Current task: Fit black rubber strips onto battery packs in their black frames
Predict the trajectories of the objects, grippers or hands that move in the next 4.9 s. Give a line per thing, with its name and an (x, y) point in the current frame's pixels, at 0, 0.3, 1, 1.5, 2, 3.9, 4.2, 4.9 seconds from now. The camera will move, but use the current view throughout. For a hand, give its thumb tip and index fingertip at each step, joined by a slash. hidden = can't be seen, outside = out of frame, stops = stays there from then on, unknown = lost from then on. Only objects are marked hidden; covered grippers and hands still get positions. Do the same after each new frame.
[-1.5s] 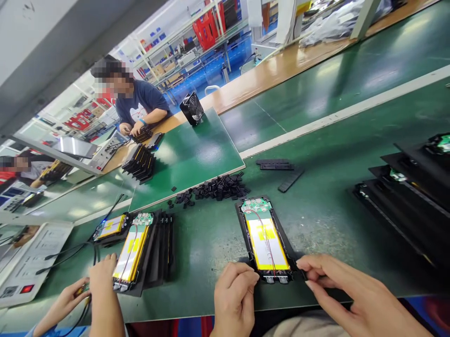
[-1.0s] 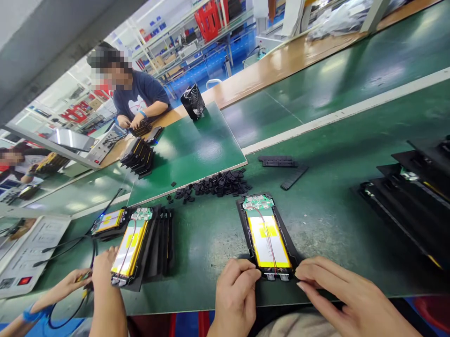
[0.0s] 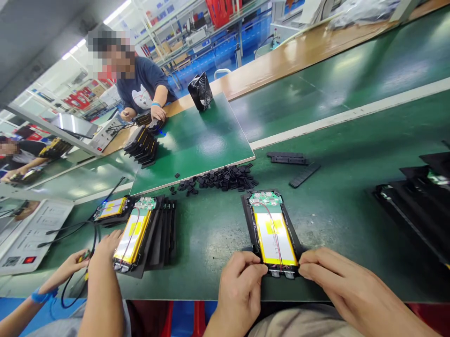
black rubber strip: (304, 175) (304, 175) (304, 192) (303, 223) (310, 232) (297, 230) stops
black rubber strip: (289, 161) (289, 161) (299, 162) (292, 175) (240, 180) (253, 229) stops
left hand: (253, 272)/(269, 272) (254, 274)/(269, 272) (288, 158)/(292, 159) (284, 177)/(287, 173) (240, 192)/(244, 185) (261, 223)/(250, 214) stops
right hand: (316, 272)/(299, 279) (311, 277)/(303, 285) (310, 190)/(302, 191) (314, 231)/(303, 231) (303, 227)/(292, 213) (294, 221)/(282, 212) (290, 221)/(285, 204) (285, 220)/(277, 209)

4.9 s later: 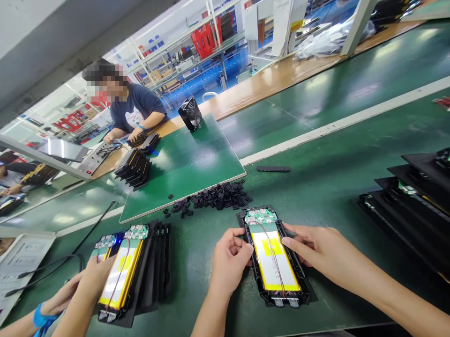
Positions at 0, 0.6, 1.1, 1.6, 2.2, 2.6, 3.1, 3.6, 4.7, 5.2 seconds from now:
battery pack in black frame: (274, 257) (274, 257) (274, 257) (274, 257) (274, 257) (274, 257) (274, 257) (276, 258) (303, 239) outside
left hand: (257, 243)/(247, 234) (251, 243)/(243, 235) (239, 241)/(233, 234) (167, 233)/(189, 232) (260, 238)/(245, 243) (266, 240)/(247, 247) (260, 236)/(246, 231) (259, 225)/(246, 232) unknown
right hand: (281, 238)/(273, 226) (280, 238)/(272, 225) (276, 240)/(291, 250) unknown

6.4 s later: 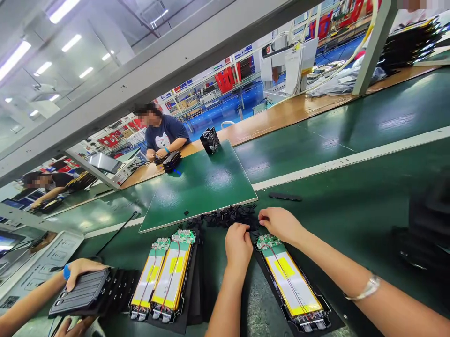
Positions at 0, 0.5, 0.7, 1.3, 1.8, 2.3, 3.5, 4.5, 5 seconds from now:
black rubber strip: (285, 198) (285, 198) (285, 198) (285, 198) (285, 198) (285, 198) (289, 197) (303, 311) outside
small black rubber piece: (259, 221) (261, 213) (315, 252) (340, 300) (328, 318) (326, 317) hidden hidden hidden
small black rubber piece: hidden (240, 248) (260, 293) (291, 331) (296, 330) (298, 332) hidden hidden hidden
left hand: (245, 236)/(252, 230) (242, 251)/(247, 248) (258, 293)/(261, 291) (289, 334)/outside (290, 336)/(299, 332) outside/(298, 326) (290, 201)/(294, 201) (306, 326)/(291, 272) outside
right hand: (258, 224)/(259, 220) (264, 222)/(265, 218) (314, 253)/(309, 256) (349, 309)/(333, 302) (336, 320)/(323, 315) (336, 320)/(325, 321) (382, 319)/(368, 308) (327, 303)/(315, 308) (319, 326)/(300, 325)

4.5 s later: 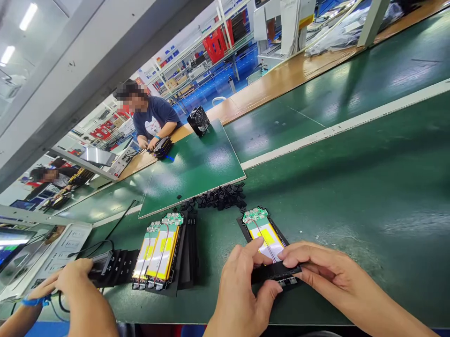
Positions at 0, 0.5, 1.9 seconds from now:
black rubber strip: (276, 271) (281, 291) (285, 245)
left hand: (275, 283)/(265, 241) (279, 311)/(284, 306) (259, 233)/(246, 242)
right hand: (293, 264)/(283, 269) (285, 282)/(270, 282) (288, 247)/(277, 239)

